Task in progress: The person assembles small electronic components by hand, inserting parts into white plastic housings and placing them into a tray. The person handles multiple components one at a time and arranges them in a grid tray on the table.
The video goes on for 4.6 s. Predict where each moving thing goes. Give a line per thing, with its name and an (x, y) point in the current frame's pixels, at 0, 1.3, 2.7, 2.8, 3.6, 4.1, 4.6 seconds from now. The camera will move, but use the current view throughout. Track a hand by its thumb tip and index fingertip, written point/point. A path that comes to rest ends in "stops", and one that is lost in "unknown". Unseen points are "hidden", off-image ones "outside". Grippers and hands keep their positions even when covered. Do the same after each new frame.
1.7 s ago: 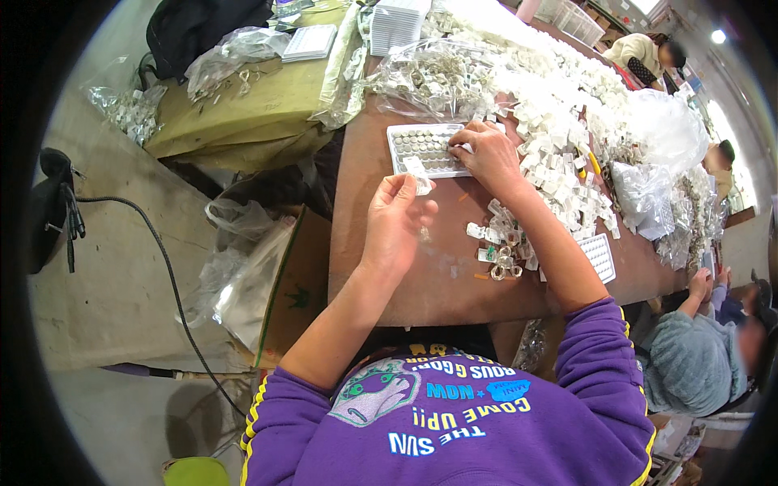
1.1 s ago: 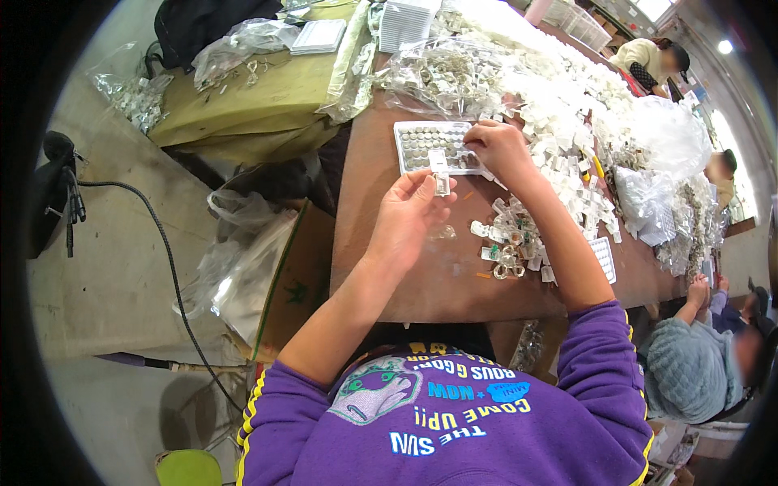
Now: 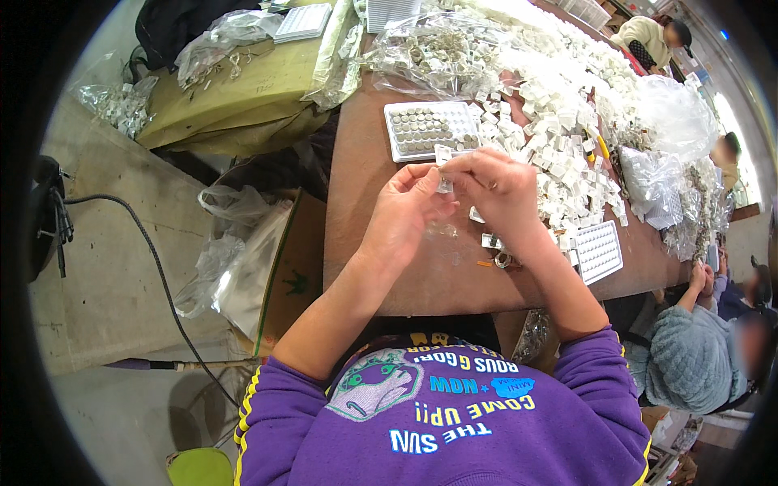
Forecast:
white plastic housing with metal clasp: (444, 170) (445, 169) (436, 192) (440, 196) (413, 217) (387, 221) (388, 225)
left hand: (429, 169)/(435, 168) (438, 174)/(438, 171) (422, 181)/(445, 177) (423, 183)/(445, 179) (398, 216)/(405, 203) (367, 224)/(375, 202) (368, 227)/(373, 205)
right hand: (456, 178)/(447, 164) (455, 179)/(458, 171) (445, 211)/(444, 185) (446, 209)/(446, 186) (448, 176)/(444, 164) (445, 226)/(440, 216) (429, 217)/(432, 214)

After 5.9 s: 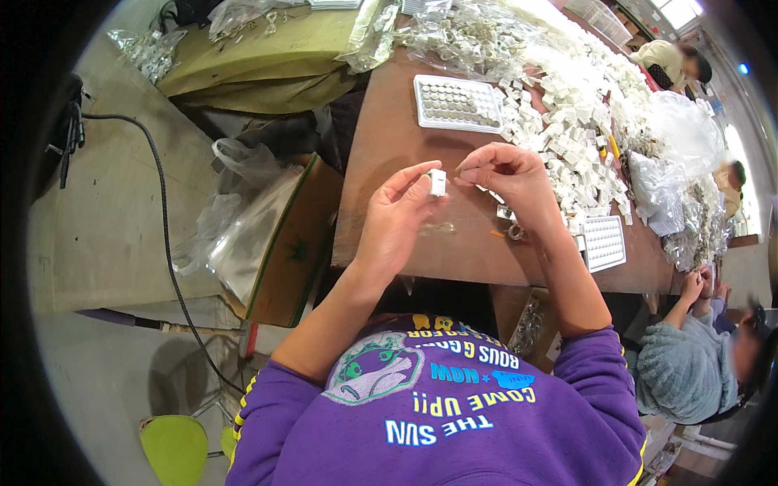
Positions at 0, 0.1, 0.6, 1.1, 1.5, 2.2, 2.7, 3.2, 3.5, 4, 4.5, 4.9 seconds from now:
white plastic housing with metal clasp: (436, 182) (437, 183) (444, 187) (440, 187) (439, 189) (434, 193) (496, 125) hidden hidden hidden hidden hidden
white hinged plastic housing: hidden hidden hidden hidden hidden hidden hidden hidden (481, 95) (454, 120) (449, 125) (420, 120)
green circuit board with metal clasp: hidden hidden hidden hidden hidden hidden hidden hidden hidden (554, 120) (482, 126) (468, 118)
bunch of metal keychain clasps: hidden hidden hidden hidden hidden hidden hidden hidden hidden (550, 126) (509, 115) (509, 128)
left hand: (423, 176)/(437, 164) (424, 175)/(438, 164) (437, 184)/(445, 171) (428, 176)/(442, 168) (429, 176)/(443, 172) (422, 181)/(434, 176) (493, 124)/(500, 100) (526, 113)/(525, 103) (483, 101)/(487, 86) (488, 134)/(482, 129) (481, 127)/(488, 124) (459, 114)/(463, 107)
right hand: (468, 175)/(462, 164) (467, 179)/(457, 165) (454, 197)/(445, 164) (458, 184)/(461, 178) (452, 186)/(455, 180) (444, 196)/(450, 186) (511, 158)/(517, 139) (616, 154)/(609, 141) (548, 153)/(549, 141) (546, 126)/(552, 121) (529, 111)/(528, 106) (527, 116)/(507, 104)

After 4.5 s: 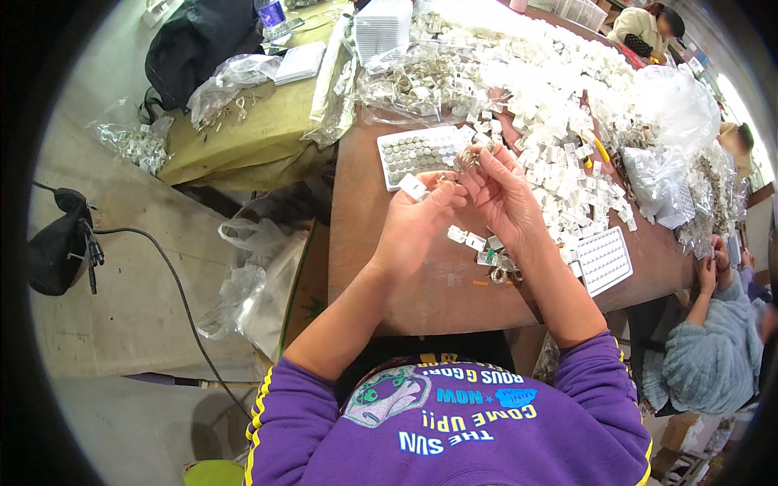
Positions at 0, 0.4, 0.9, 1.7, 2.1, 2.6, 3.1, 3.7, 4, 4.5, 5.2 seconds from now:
white hinged plastic housing: (412, 187) (380, 193) (394, 199) (394, 197) (397, 192) (410, 182) (426, 182) (420, 188) (425, 197) (430, 201) (431, 202)
green circuit board with metal clasp: (445, 180) (425, 178) (439, 186) (440, 182) (441, 180) (438, 188) (438, 199) (426, 196) (436, 203) (432, 205) (424, 199)
bunch of metal keychain clasps: (469, 162) (468, 178) (485, 199) (481, 196) (472, 210) (460, 227) (457, 236) (459, 216) (458, 228) hidden hidden
left hand: (443, 182)/(452, 175) (415, 178)/(420, 167) (432, 190)/(435, 179) (430, 189)/(433, 183) (419, 182)/(430, 174) (432, 194)/(432, 174) (435, 208)/(425, 193) (426, 198)/(416, 194) (425, 195)/(417, 193) (424, 190)/(417, 196) (424, 191)/(423, 197)
right hand: (488, 152)/(487, 146) (483, 160)/(462, 153) (450, 191)/(451, 180) (449, 187)/(457, 180) (453, 187)/(455, 180) (447, 195)/(442, 195) (450, 205)/(448, 207) (450, 193)/(447, 208) (447, 208)/(448, 212) (439, 207)/(442, 203) (439, 204)/(442, 206)

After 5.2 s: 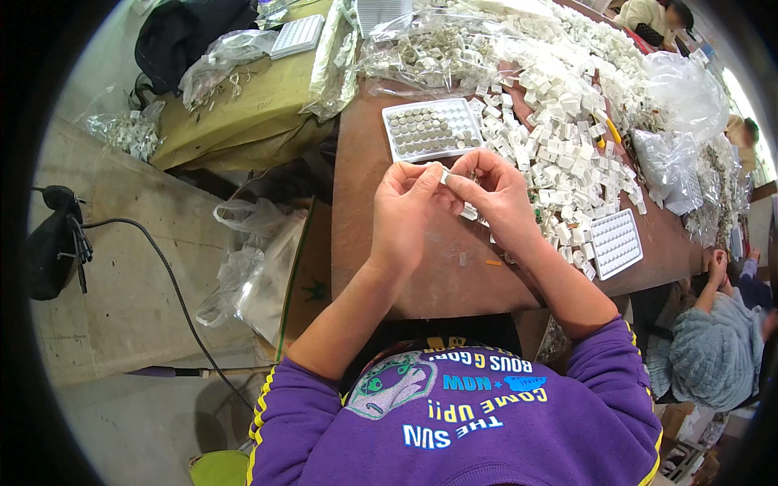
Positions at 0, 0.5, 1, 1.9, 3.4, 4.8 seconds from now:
white hinged plastic housing: (442, 176) (420, 158) (426, 163) (430, 162) (437, 158) (439, 170)
green circuit board with metal clasp: (436, 172) (430, 167) (435, 171) (431, 196) (441, 215) (439, 216)
left hand: (435, 165)/(433, 171) (427, 165)/(413, 165) (431, 168)/(418, 169) (416, 162)/(422, 162) (426, 162)/(428, 156) (431, 167)/(433, 162)
right hand: (450, 178)/(454, 181) (452, 186)/(452, 184) (452, 188)/(454, 185) (441, 188)/(444, 186) (480, 137)/(479, 127) (450, 185)/(427, 141)

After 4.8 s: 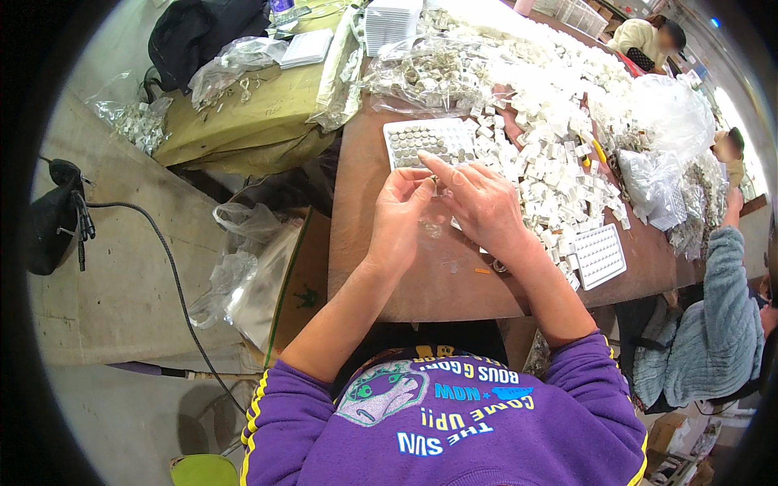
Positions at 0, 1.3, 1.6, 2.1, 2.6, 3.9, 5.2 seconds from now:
white hinged plastic housing: (435, 182) (430, 173) (430, 173) (434, 176) (428, 174) (427, 172) (431, 207)
green circuit board with metal clasp: (433, 226) (427, 226) (428, 225) (431, 223) (429, 221) (429, 221) (426, 244)
left hand: (427, 179)/(430, 175) (422, 176)/(424, 171) (423, 176)/(424, 172) (427, 178)/(428, 175) (418, 173)/(422, 170) (416, 172)/(422, 167) (416, 208)/(429, 197)
right hand: (445, 196)/(427, 154) (469, 148)/(466, 143) (459, 173)/(457, 166) (449, 180)/(444, 166) (470, 156)/(468, 149) (441, 183)/(443, 156) (432, 215)/(425, 194)

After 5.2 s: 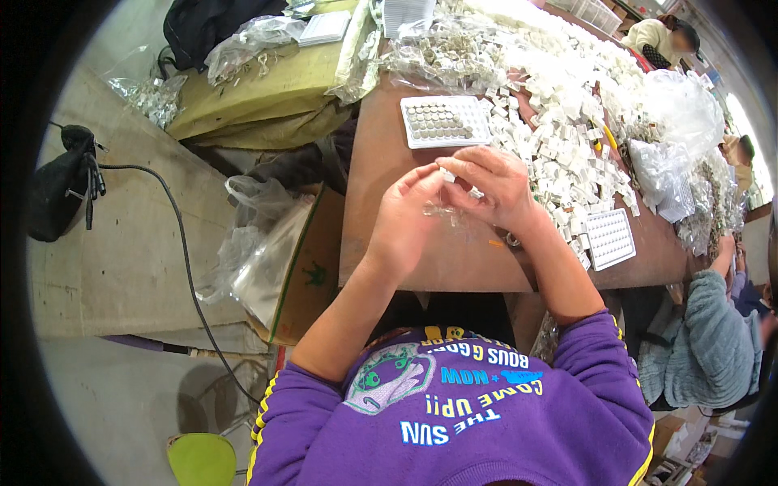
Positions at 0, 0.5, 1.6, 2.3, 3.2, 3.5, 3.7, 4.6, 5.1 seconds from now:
white hinged plastic housing: (447, 175) (409, 172) (428, 183) (428, 186) (424, 186) (419, 183) (425, 73) hidden hidden
white hinged plastic housing: (482, 198) (482, 198) (482, 198) (482, 198) (482, 198) (482, 198) (482, 198) (480, 167) (457, 137)
green circuit board with metal clasp: (441, 211) (418, 208) (422, 215) (419, 216) (417, 218) hidden hidden hidden hidden
left hand: (432, 174)/(445, 167) (396, 172)/(400, 161) (416, 176)/(425, 168) (421, 179)/(430, 175) (411, 178)/(422, 175) (408, 179)/(408, 166) (435, 84)/(433, 63) (469, 179)/(469, 157) (466, 146)/(469, 140)
right hand: (448, 183)/(442, 161) (465, 210)/(456, 203) (451, 176)/(446, 170) (443, 178)/(436, 169) (436, 187)/(440, 182) (457, 167)/(458, 151) (524, 128)/(519, 116) (530, 150)/(522, 136) (543, 129)/(540, 122)

